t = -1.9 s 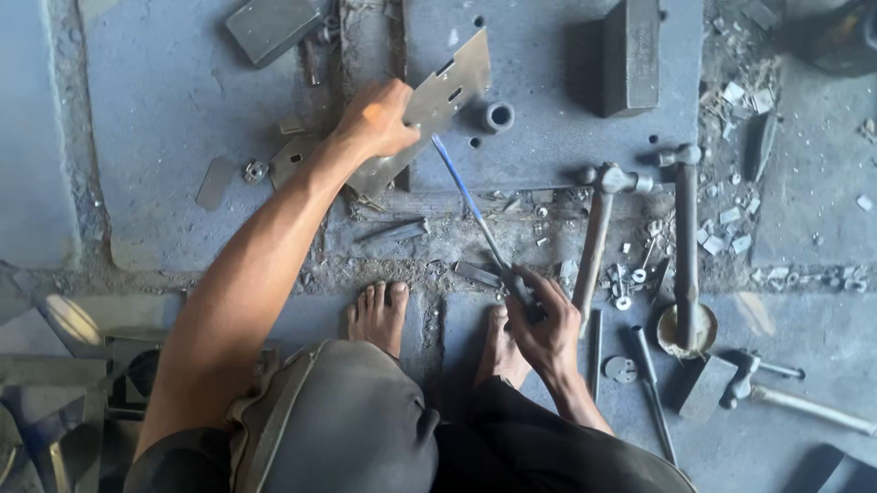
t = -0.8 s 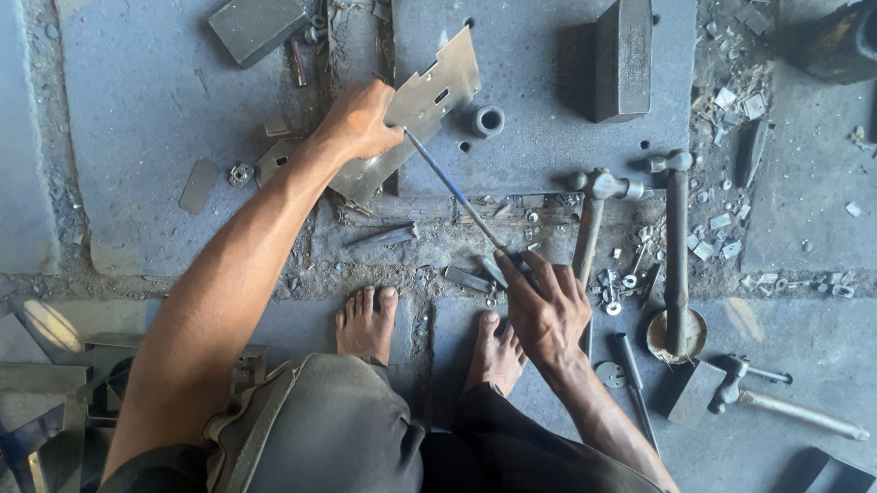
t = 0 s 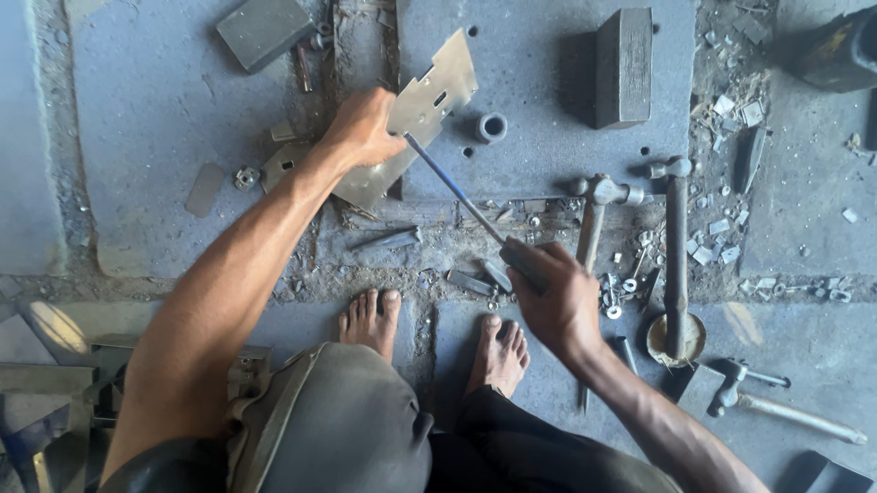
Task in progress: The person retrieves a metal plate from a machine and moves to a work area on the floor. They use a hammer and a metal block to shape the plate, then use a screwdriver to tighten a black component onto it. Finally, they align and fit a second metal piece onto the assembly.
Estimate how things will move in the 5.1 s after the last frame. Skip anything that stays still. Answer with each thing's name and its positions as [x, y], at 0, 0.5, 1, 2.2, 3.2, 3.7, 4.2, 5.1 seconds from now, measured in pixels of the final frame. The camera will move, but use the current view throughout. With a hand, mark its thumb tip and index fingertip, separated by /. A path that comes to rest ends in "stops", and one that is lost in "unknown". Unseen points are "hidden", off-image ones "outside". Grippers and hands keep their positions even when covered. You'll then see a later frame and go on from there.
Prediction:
flat metal plate with black lock component: [408, 120] [409, 116] [415, 109] [406, 114] [412, 109] [427, 78] [461, 121] [448, 90]
long screwdriver with blue shaft: [481, 219] [491, 208] [495, 213] [441, 236] [461, 240] [577, 194] [593, 343] [593, 343]
ball-peen hammer with light handle: [591, 240] [591, 240] [591, 240] [591, 240] [591, 240] [591, 240] [591, 240] [545, 209]
short steel ring bushing: [492, 127] [492, 127] [492, 127] [492, 127] [492, 127] [591, 74] [535, 67] [535, 67]
left hand: [398, 141]/[387, 124] [400, 135]/[390, 120] [402, 128]/[397, 110] [404, 125]/[397, 111] [408, 128]/[392, 109] [409, 117]/[397, 107] [491, 134]/[483, 135] [429, 177]/[423, 89]
right hand: [515, 274]/[506, 249] [525, 261]/[526, 229] [528, 261]/[526, 240] [507, 277]/[500, 252] [506, 282]/[494, 280] [566, 249]/[577, 236] [534, 336]/[535, 324] [515, 270]/[539, 256]

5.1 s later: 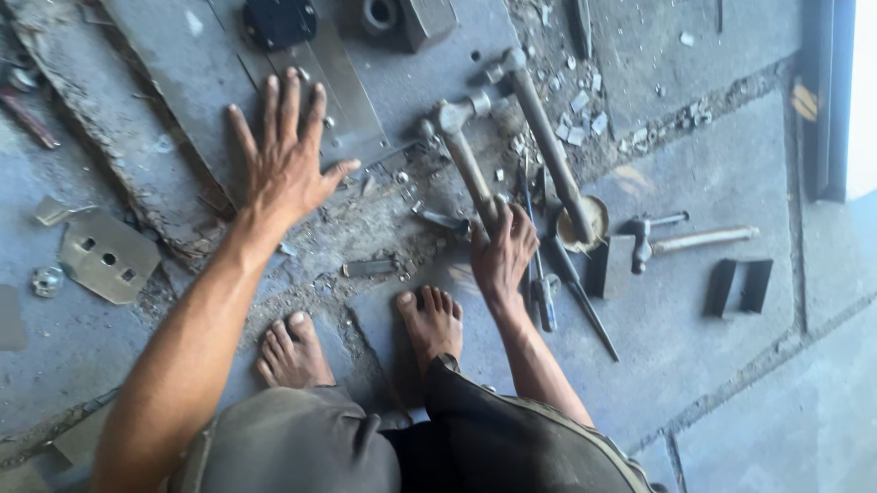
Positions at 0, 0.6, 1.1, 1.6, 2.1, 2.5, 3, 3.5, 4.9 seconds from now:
ball-peen hammer with light handle: [469, 167] [531, 309] [611, 353] stops
large ball-peen hammer with dark handle: [544, 137] [544, 137] [572, 139] outside [852, 194] [836, 276] [748, 204] [622, 205] [554, 147]
slim steel punch: [329, 243] [329, 243] [329, 243] [226, 270] [337, 220] [432, 208] [445, 219] [451, 230] hidden
short thick steel chisel: [370, 267] [370, 267] [370, 267] [370, 267] [370, 267] [370, 267] [370, 267] [370, 267] [440, 292]
left hand: [358, 170]/[315, 85] [336, 224]/[331, 192] [284, 267]/[272, 249] [227, 275]/[225, 262] [352, 215]/[337, 183] [452, 214]/[427, 158] [457, 228]/[434, 167] [461, 242]/[444, 179] [428, 309]/[430, 289]
right hand: [477, 227]/[494, 206] [535, 331]/[545, 321] [574, 170]/[589, 163] outside/[865, 138] [726, 215]/[747, 214] [726, 301]/[739, 305] [642, 293]/[651, 292] [602, 267]/[608, 262] [571, 244]/[582, 227]

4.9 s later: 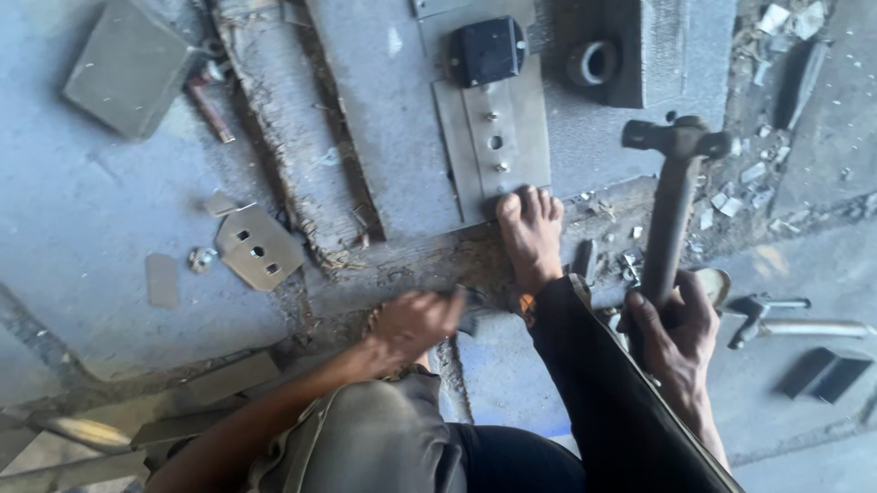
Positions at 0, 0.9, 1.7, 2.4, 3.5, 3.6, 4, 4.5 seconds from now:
flat metal plate with black lock component: [491, 107] [491, 107] [491, 107] [491, 107] [491, 107] [491, 107] [491, 107] [462, 177]
large ball-peen hammer with dark handle: [671, 212] [733, 234] [801, 423] [699, 214] [814, 164] [833, 387] [599, 210] [614, 195]
short thick steel chisel: [466, 301] [475, 134] [492, 157] [466, 68] [490, 102] [486, 100] [436, 73] [421, 156]
long rectangular steel block: [644, 48] [644, 48] [644, 48] [644, 48] [644, 48] [644, 48] [644, 48] [641, 78]
left hand: [448, 311]/[453, 290] [487, 156]/[496, 140] [484, 177]/[492, 149] [485, 107]/[495, 93] [503, 139]/[496, 92] [501, 140]/[496, 94] [470, 106]/[475, 102] [426, 148]/[460, 91]
right hand: [631, 297]/[647, 278] [697, 333]/[720, 289] [478, 233]/[477, 212] [693, 310]/[736, 226] [497, 244]/[504, 234] [484, 243]/[488, 239] [599, 290]/[626, 220] [615, 247]/[627, 219]

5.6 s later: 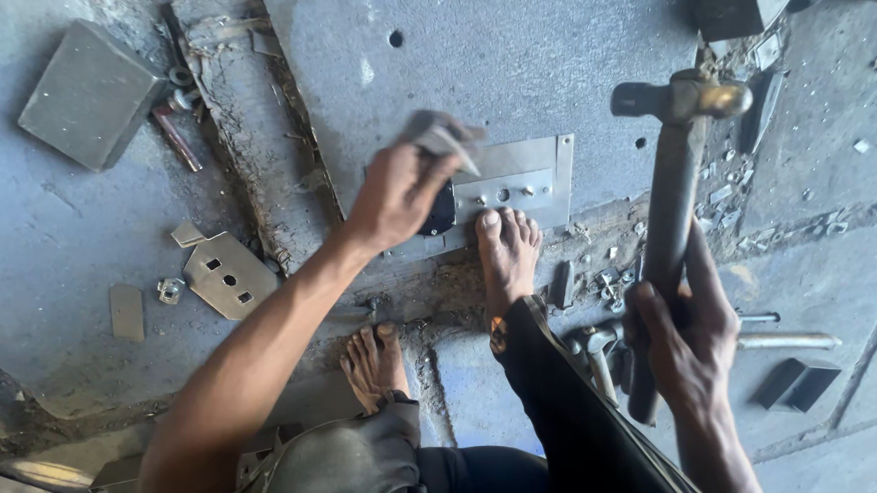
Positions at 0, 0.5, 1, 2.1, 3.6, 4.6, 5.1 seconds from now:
flat metal plate with black lock component: [473, 197] [473, 197] [473, 197] [473, 197] [445, 180] [478, 131] [478, 131]
large ball-peen hammer with dark handle: [670, 212] [695, 235] [668, 255] [633, 245] [727, 215] [716, 221] [745, 196]
short thick steel chisel: [445, 141] [485, 156] [486, 156] [462, 128] [397, 221] [496, 77] [492, 91]
left hand: [453, 151]/[462, 144] [493, 174]/[490, 153] [492, 174]/[494, 159] [472, 140]/[479, 127] [395, 204]/[425, 188] [506, 99]/[512, 68] [501, 120]/[508, 90]
right hand: [642, 286]/[697, 217] [675, 316]/[730, 244] [659, 337]/[704, 265] [630, 336]/[671, 265] [698, 305]/[733, 244] [696, 318]/[728, 248] [721, 304]/[765, 224]

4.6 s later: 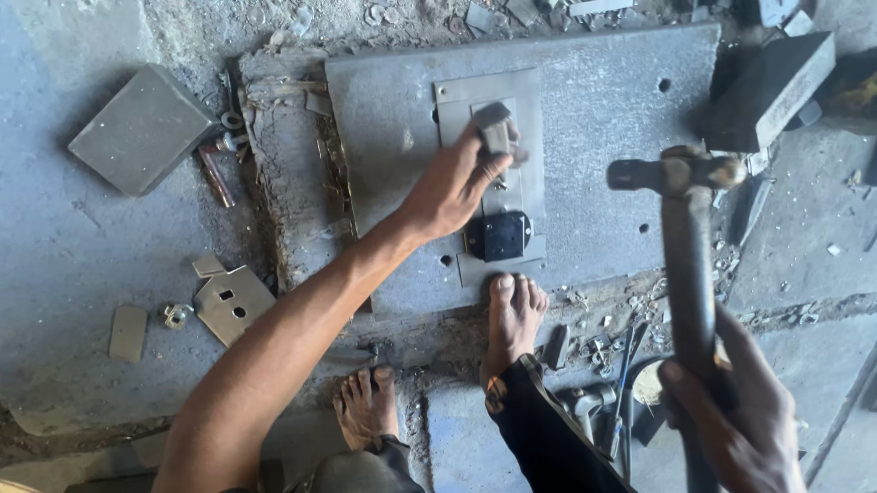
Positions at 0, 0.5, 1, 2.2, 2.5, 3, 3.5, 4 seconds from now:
flat metal plate with black lock component: [493, 181] [493, 181] [493, 181] [493, 181] [493, 181] [493, 181] [493, 181] [451, 185]
large ball-peen hammer with dark handle: [691, 281] [717, 260] [800, 382] [693, 282] [727, 272] [816, 227] [642, 257] [627, 322]
short thick steel chisel: [495, 133] [490, 145] [520, 156] [478, 90] [510, 136] [511, 145] [483, 143] [465, 267]
left hand: [503, 154]/[510, 126] [497, 172]/[504, 144] [511, 184]/[512, 146] [496, 117]/[497, 63] [514, 170]/[516, 127] [516, 173]/[525, 132] [505, 172]/[504, 168] [487, 239]/[466, 231]
right hand: [672, 371]/[701, 306] [694, 361]/[734, 288] [505, 282]/[509, 280] [676, 374]/[704, 321] [708, 376]/[738, 322] [597, 347]/[602, 327] [638, 331]/[652, 288] [602, 381]/[621, 348]

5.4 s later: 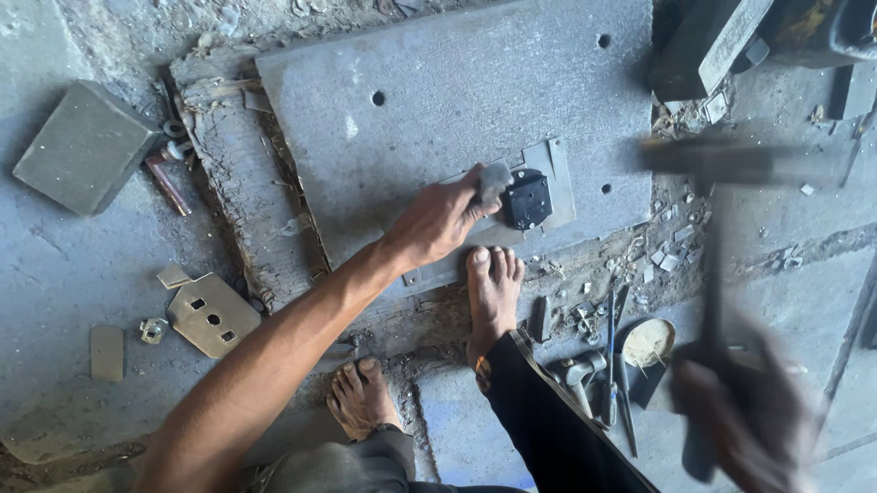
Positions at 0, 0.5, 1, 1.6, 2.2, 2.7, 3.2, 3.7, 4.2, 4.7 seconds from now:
flat metal plate with black lock component: [486, 212] [486, 212] [486, 212] [486, 212] [486, 212] [474, 225] [553, 210] [548, 206] [551, 217] [546, 208]
large ball-peen hammer with dark handle: [718, 267] [635, 259] [574, 260] [546, 231] [641, 225] [738, 251] stops
short thick steel chisel: [491, 183] [447, 167] [448, 171] [451, 173] hidden hidden hidden hidden hidden hidden
left hand: [492, 204]/[491, 179] [461, 184]/[466, 168] [456, 192]/[462, 176] [449, 200]/[450, 179] [324, 376]/[325, 342] [278, 406]/[282, 375] [499, 242]/[463, 164] [526, 247]/[478, 141] [523, 245]/[481, 134] [525, 236]/[476, 125]
right hand: [554, 303]/[563, 274] [619, 339]/[636, 293] [588, 321]/[609, 252] [529, 277]/[518, 202] [616, 279]/[632, 256] [508, 207]/[569, 163] [547, 169]/[546, 108] [538, 178]/[535, 121] [544, 178]/[546, 120] [545, 168]/[557, 105]

